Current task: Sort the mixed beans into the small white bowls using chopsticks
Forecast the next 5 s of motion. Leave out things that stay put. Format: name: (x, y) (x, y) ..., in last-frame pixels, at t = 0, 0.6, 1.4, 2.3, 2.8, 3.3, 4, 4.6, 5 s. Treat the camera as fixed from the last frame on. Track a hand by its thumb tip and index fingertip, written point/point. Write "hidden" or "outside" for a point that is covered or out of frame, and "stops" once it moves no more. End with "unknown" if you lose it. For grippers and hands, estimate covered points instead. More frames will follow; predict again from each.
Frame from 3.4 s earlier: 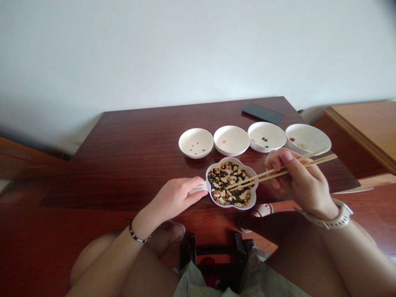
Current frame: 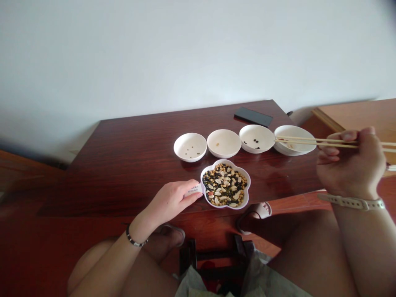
pair of wooden chopsticks: (339, 144) (259, 166) (267, 166) (303, 160) hidden hidden (335, 146) (293, 160) (260, 173)
pale peanut: hidden hidden (223, 179) (241, 169) hidden hidden hidden hidden hidden
left hand: (201, 194)/(194, 197) (199, 195)/(193, 197) (199, 194)/(195, 196) (199, 195)/(194, 195) (199, 196)/(195, 193) (199, 197)/(197, 191) (196, 184)/(192, 190) (191, 182)/(188, 190) (190, 183)/(187, 189)
right hand: (358, 124)/(351, 142) (260, 150)/(255, 166) (267, 151)/(264, 168) (316, 139)/(306, 159) unknown

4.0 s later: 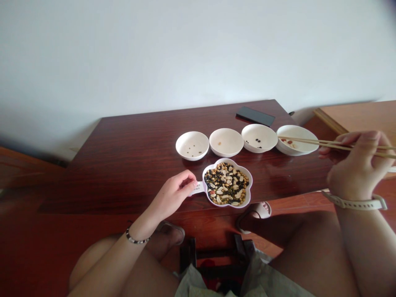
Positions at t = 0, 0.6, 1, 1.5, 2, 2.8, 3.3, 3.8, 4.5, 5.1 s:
pair of wooden chopsticks: (340, 145) (300, 159) (266, 171) (263, 170) (261, 171) (263, 168) (258, 157) (245, 141) (245, 143) (256, 149)
small green bean: hidden hidden hidden hidden hidden (214, 178) (212, 166) (200, 148) hidden hidden
right hand: (371, 136)/(346, 144) (310, 141)/(298, 159) (269, 158)/(262, 173) (265, 156)/(259, 171) (262, 159)/(257, 173) (269, 152)/(262, 169) (274, 137)/(264, 155) (260, 121)/(248, 138) (255, 126)/(246, 142) (270, 129)/(261, 147)

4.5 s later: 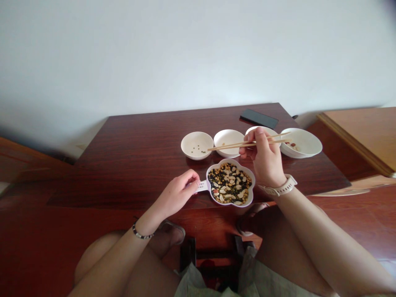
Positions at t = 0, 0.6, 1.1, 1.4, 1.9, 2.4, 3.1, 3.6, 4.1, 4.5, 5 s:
pair of wooden chopsticks: (249, 144) (260, 149) (254, 158) (253, 159) (254, 159) (260, 156) (314, 140) (319, 143) (317, 144) (303, 146) (276, 160)
black bean: hidden hidden hidden hidden (214, 173) (217, 167) (256, 138) (258, 141) stops
right hand: (259, 127)/(250, 142) (274, 131)/(265, 147) (257, 142)/(253, 157) (254, 145)/(250, 160) (256, 145)/(251, 160) (270, 137)/(263, 154) (335, 124)/(324, 136) (335, 131)/(319, 141) (328, 128)/(316, 142) (311, 131)/(302, 146) (278, 147)/(272, 160)

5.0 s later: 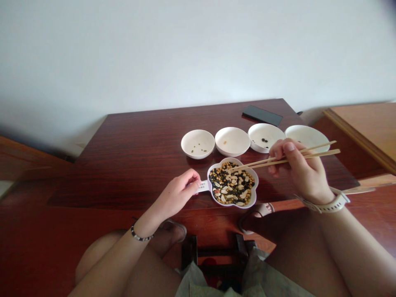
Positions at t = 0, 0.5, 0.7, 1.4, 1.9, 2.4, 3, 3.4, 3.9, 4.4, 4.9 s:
pair of wooden chopsticks: (283, 159) (280, 160) (283, 160) (285, 159) (285, 159) (286, 159) (323, 148) (346, 141) (353, 144) stops
pale peanut: hidden hidden hidden hidden hidden (231, 169) (251, 147) (284, 135) (292, 140) hidden hidden
right hand: (286, 145)/(279, 160) (281, 147)/(273, 162) (286, 146)/(276, 162) (288, 145)/(279, 161) (288, 145)/(279, 162) (290, 144)/(280, 161) (346, 130)/(326, 148) outside/(365, 140) (383, 132)/(354, 143) (384, 130)/(354, 142) outside/(364, 141)

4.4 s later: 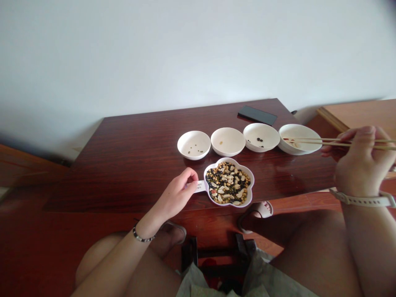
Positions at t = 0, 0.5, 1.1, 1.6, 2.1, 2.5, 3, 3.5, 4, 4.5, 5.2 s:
pair of wooden chopsticks: (342, 142) (340, 140) (310, 151) (285, 161) (273, 164) (270, 165) (267, 166) (264, 168) (269, 165) (283, 158) (317, 150)
pale peanut: hidden hidden hidden hidden hidden hidden hidden (221, 178) (221, 177) (230, 171) (264, 154)
right hand: (369, 128)/(343, 140) (390, 127)/(352, 139) (315, 135)/(305, 153) (286, 146)/(279, 163) (274, 151)/(268, 166) (269, 152)/(262, 167) (266, 153)/(262, 167) (263, 156)/(258, 170) (272, 149)/(267, 167) (290, 139)/(286, 157) unknown

